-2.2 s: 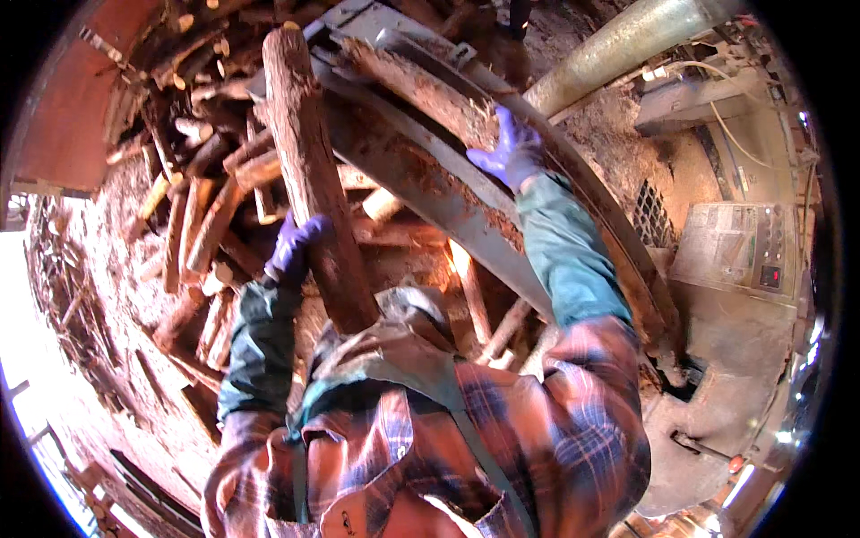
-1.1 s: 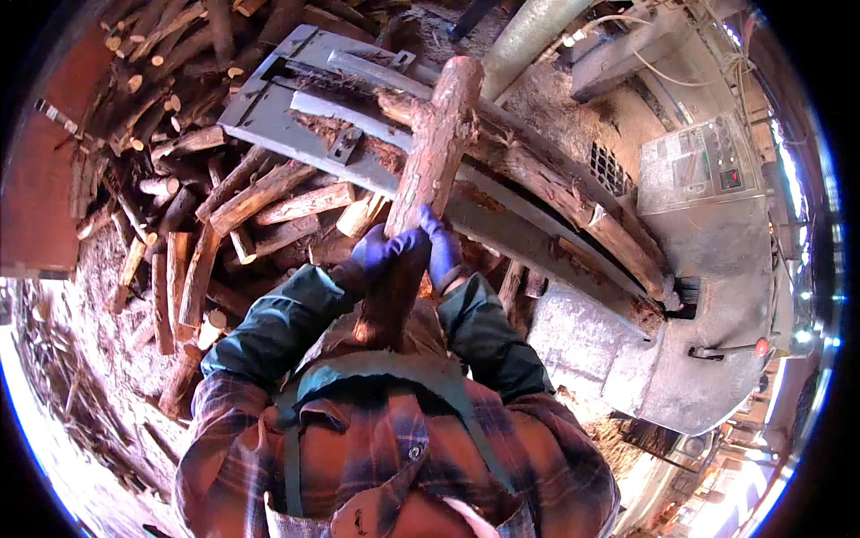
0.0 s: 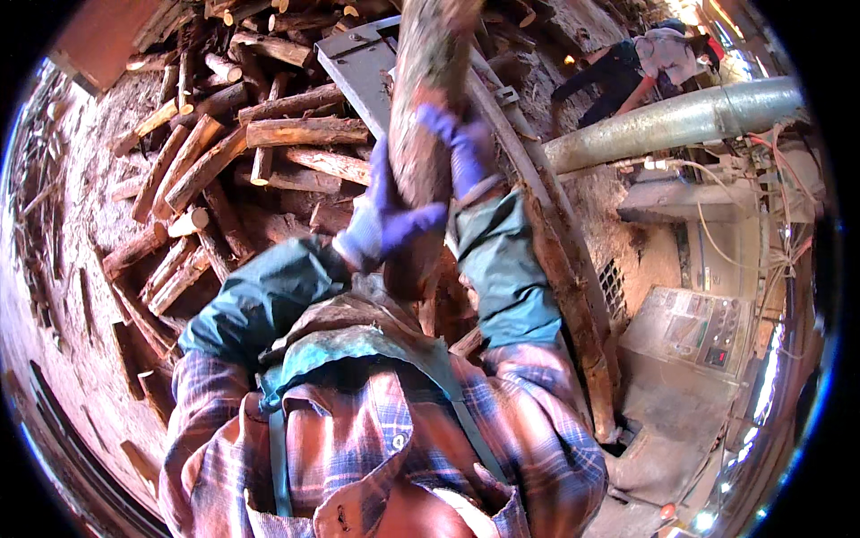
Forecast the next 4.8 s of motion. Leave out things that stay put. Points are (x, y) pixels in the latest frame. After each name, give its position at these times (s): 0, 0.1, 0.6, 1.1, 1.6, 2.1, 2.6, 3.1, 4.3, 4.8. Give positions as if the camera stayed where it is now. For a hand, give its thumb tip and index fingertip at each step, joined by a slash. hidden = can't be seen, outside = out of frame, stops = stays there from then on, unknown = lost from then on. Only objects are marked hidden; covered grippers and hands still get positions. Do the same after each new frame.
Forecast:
thick brown bark log: (427, 121) (455, 99) (426, 81) (415, 113) (281, 136) (281, 136) (281, 136) (281, 136) hidden hidden
pale stripped log: (188, 223) (188, 223) (188, 223) (188, 223) (188, 223) (183, 231) (203, 281) (266, 93) (279, 75) (279, 75)
long smooth pinkish-brown log: (267, 132) (267, 132) (267, 132) (267, 132) (267, 132) (267, 132) (267, 132) (267, 132) (267, 132) (223, 157)
left hand: (443, 215)/(390, 133) (471, 163)/(409, 72) (384, 261)/(376, 247) (392, 304)/(388, 290) (265, 300)/(263, 291) (225, 317)/(227, 316) (188, 262)/(203, 260) (224, 82)/(237, 59) (265, 280)/(267, 280) (246, 288)/(243, 282)
right hand: (420, 113)/(436, 87) (455, 46)/(472, 20) (437, 109)/(460, 77) (449, 137)/(449, 121) (222, 247)/(226, 236) (198, 249)/(201, 229) (201, 308)/(223, 296) (252, 87)/(280, 49) (251, 206)/(266, 202) (250, 162)/(270, 158)

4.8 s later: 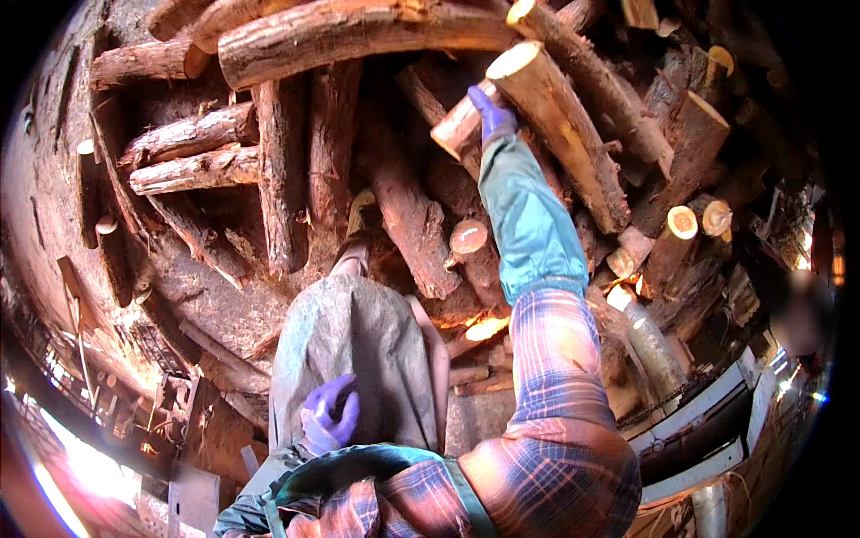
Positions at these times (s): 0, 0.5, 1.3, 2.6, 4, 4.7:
long smooth pinkish-brown log: (477, 112) (597, 319) hidden (729, 466) hidden hidden
short reddish bark log: (549, 218) (549, 218) (549, 218) (549, 218) (543, 176) (472, 221)
left hand: (353, 397)/(350, 379) (385, 401)/(390, 392) outside/(679, 535) (512, 516)/(528, 496) (347, 407)/(345, 395) (443, 295)/(428, 266)
right hand: (468, 91)/(492, 100) (563, 311)/(516, 301) outside/(640, 534) (689, 446)/(709, 440) (547, 256)/(580, 224) (461, 232)/(448, 230)

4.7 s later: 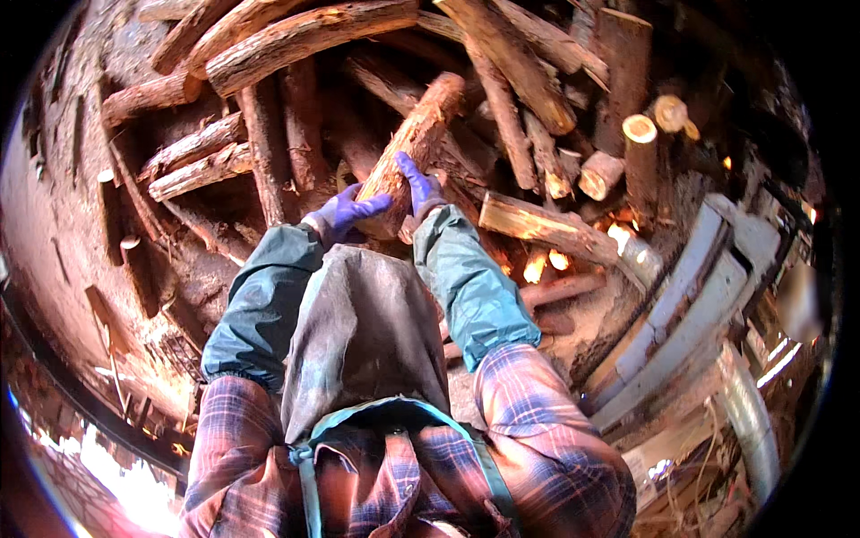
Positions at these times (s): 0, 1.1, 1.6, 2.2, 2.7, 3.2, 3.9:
short reddish bark log: (410, 148) (771, 302) (771, 330) (738, 359) stops
dark knotted log: (396, 94) (396, 94) (396, 94) (396, 94) (415, 122) (398, 162) (398, 162)
thin reddish log: (501, 108) (501, 108) (501, 108) (501, 108) (501, 108) (507, 96) (389, 339)
left hand: (388, 202)/(383, 191) (488, 430)/(498, 401) (488, 398)/(490, 370) (334, 299)/(334, 286) (332, 291)/(332, 279) (340, 290)/(338, 274) (364, 331)/(366, 306)
right hand: (405, 160)/(405, 169) (746, 336)/(776, 318) (740, 371)/(760, 362) (451, 140)/(465, 129) (434, 157)/(458, 125) (498, 121)/(531, 110) (378, 292)/(351, 300)

